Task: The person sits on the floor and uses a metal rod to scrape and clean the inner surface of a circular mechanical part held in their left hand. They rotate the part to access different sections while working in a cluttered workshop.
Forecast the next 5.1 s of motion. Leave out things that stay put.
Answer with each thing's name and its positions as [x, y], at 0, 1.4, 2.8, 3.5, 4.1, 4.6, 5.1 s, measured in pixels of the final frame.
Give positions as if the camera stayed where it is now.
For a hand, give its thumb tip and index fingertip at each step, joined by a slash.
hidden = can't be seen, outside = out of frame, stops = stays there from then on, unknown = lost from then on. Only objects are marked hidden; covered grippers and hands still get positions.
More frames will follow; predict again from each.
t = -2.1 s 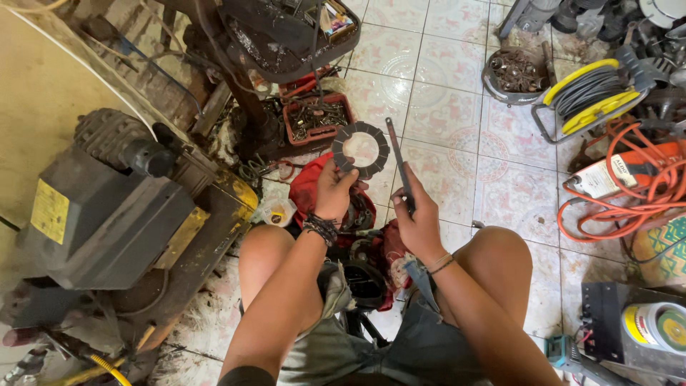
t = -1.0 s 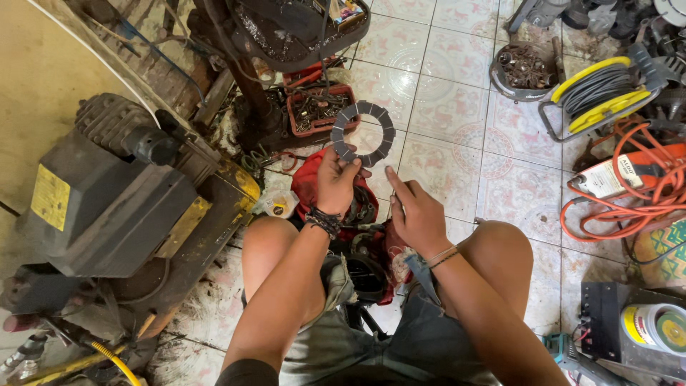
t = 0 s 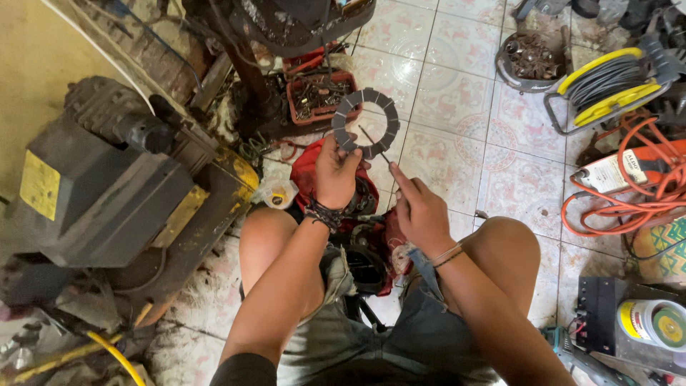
dark segmented ring disc: [366, 123] [319, 105] [350, 103] [376, 115] [363, 87] [343, 92] [339, 99]
thin metal hacksaw blade: [394, 169] [394, 178] [419, 132] [426, 132] [421, 111] [396, 139] [390, 134]
left hand: [355, 148]/[351, 137] [317, 135]/[308, 119] [362, 131]/[358, 128] [383, 145]/[378, 136] [377, 112]/[381, 109] [361, 113]/[363, 109] [358, 118]/[360, 111]
right hand: [400, 195]/[391, 166] [407, 203]/[389, 175] [421, 146]/[432, 104] [410, 134]/[404, 131] [417, 106]/[400, 98] [402, 154]/[404, 119] [394, 149]/[388, 117]

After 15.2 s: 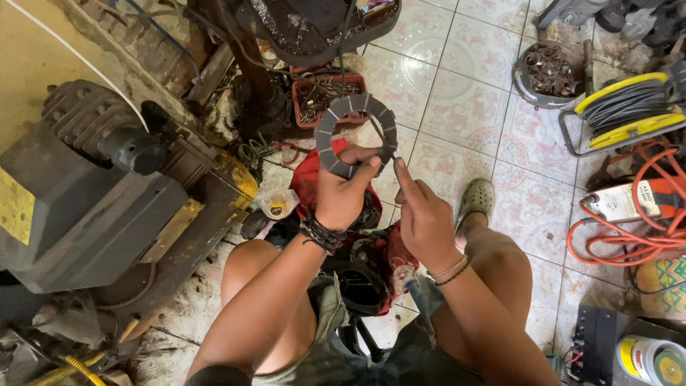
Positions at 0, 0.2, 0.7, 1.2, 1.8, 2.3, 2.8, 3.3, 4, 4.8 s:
left hand: [379, 159]/[379, 152] [372, 155]/[372, 148] [377, 159]/[379, 152] [389, 165]/[391, 161] [379, 158]/[381, 154] [368, 153]/[369, 151] [383, 161]/[383, 157] stops

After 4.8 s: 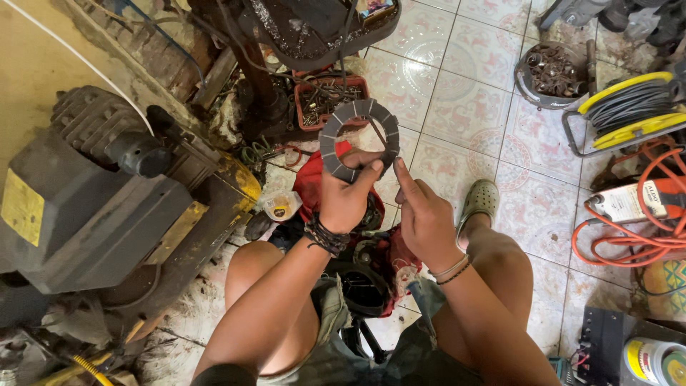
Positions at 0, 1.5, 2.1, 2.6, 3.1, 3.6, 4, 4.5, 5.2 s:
dark segmented ring disc: [359, 140] [359, 142] [355, 139] [358, 142] [352, 138] [345, 135] [346, 136] [352, 139] [346, 137]
left hand: [380, 161]/[384, 157] [380, 162]/[384, 158] [376, 162]/[379, 158] [380, 163]/[382, 160] [376, 159]/[379, 156] [369, 158]/[370, 156] [368, 158]/[371, 156] [375, 162]/[377, 158] [364, 158]/[370, 155]

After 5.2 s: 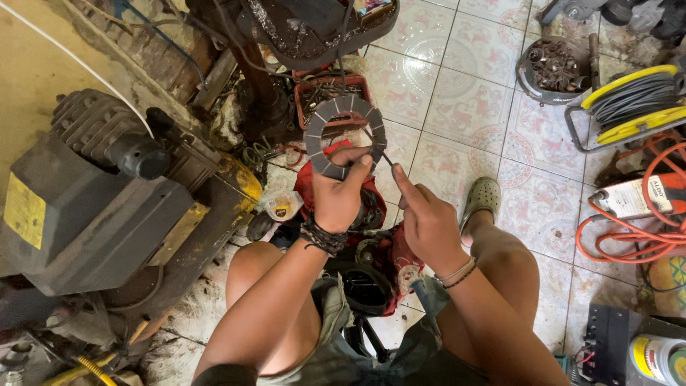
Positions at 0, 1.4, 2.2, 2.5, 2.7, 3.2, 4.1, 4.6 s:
dark segmented ring disc: [345, 137] [349, 139] [352, 136] [331, 125] [337, 127] [352, 140] [352, 137] [346, 131]
thin metal hacksaw blade: [400, 174] [396, 170] [399, 173] [470, 180] [470, 183] [437, 177] [412, 187] [404, 182]
left hand: [363, 158]/[370, 155] [368, 158]/[372, 156] [375, 160]/[376, 156] [350, 149]/[352, 142] [356, 155]/[357, 146] [365, 163]/[368, 157] [369, 159]/[372, 152] [366, 150]/[367, 145]
right hand: [414, 202]/[396, 170] [411, 198]/[392, 165] [416, 199]/[395, 167] [468, 182]/[490, 139] [473, 177]/[493, 139] [431, 190]/[429, 154] [418, 199]/[410, 166] [410, 200]/[401, 169]

